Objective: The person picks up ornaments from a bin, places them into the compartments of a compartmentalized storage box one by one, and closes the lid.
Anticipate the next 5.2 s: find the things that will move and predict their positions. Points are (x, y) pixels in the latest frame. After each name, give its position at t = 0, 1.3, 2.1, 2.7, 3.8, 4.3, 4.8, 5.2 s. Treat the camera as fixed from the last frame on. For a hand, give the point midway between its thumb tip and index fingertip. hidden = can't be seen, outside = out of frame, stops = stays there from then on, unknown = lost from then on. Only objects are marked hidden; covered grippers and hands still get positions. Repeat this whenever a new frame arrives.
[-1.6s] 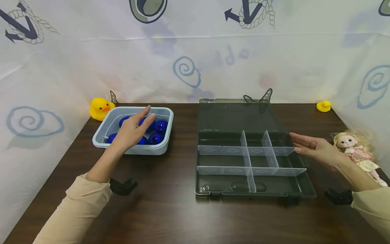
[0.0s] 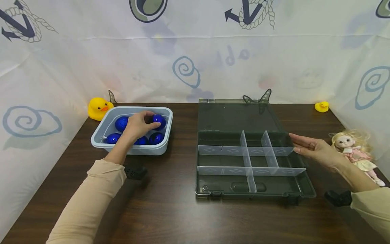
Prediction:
shiny blue ball ornament: (158, 122) (269, 128) (281, 136) (277, 140) stops
left hand: (152, 119) (260, 124) (275, 133) (273, 135) (177, 116) (152, 129) (155, 135) (156, 135)

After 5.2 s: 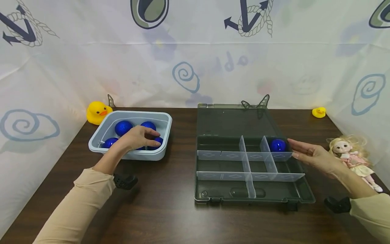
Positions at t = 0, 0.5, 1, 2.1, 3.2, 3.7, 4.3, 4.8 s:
shiny blue ball ornament: (155, 142) (151, 126) (200, 120) (256, 142) (256, 146) stops
left hand: (155, 139) (148, 121) (194, 113) (250, 138) (211, 123) (147, 117) (141, 122) (144, 125)

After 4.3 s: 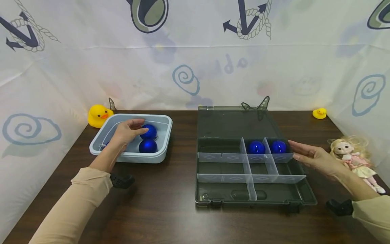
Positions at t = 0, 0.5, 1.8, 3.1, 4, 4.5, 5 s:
glittery blue ball ornament: (149, 132) (150, 132) (206, 131) (219, 148) stops
left hand: (141, 125) (144, 128) (197, 128) (211, 144) (145, 134) (144, 141) (145, 142)

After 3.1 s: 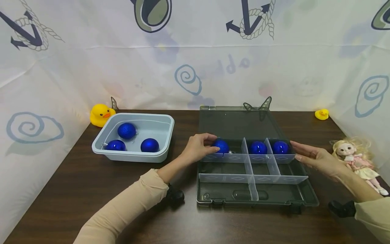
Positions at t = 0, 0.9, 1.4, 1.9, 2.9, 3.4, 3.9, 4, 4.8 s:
matte blue ball ornament: (150, 146) (150, 146) (150, 146) (151, 145) (176, 121) (256, 137) (289, 154) (292, 157) (286, 167)
left hand: (213, 144) (147, 133) (146, 140) (147, 142) (170, 118) (248, 132) (283, 149) (285, 153) (284, 161)

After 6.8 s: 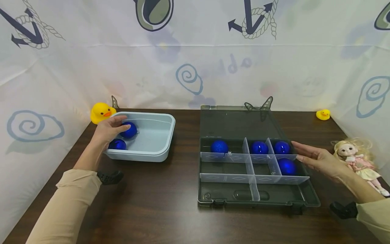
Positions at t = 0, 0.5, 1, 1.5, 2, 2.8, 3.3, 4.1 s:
glittery blue ball ornament: (128, 129) (133, 130) (135, 130) (140, 124) (188, 121) (262, 159) (264, 163) (263, 167)
left hand: (124, 122) (128, 125) (130, 125) (134, 120) (181, 118) (255, 154) (260, 159) (226, 147)

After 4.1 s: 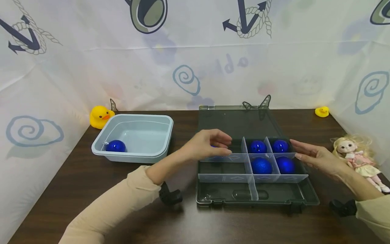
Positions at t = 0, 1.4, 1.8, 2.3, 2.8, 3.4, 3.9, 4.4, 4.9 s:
shiny blue ball ornament: (116, 146) (116, 146) (120, 147) (124, 147) (132, 137) (208, 139) (225, 161) (224, 165) (217, 165)
left hand: (224, 147) (123, 139) (123, 142) (125, 141) (129, 129) (201, 131) (221, 157) (222, 162) (213, 153)

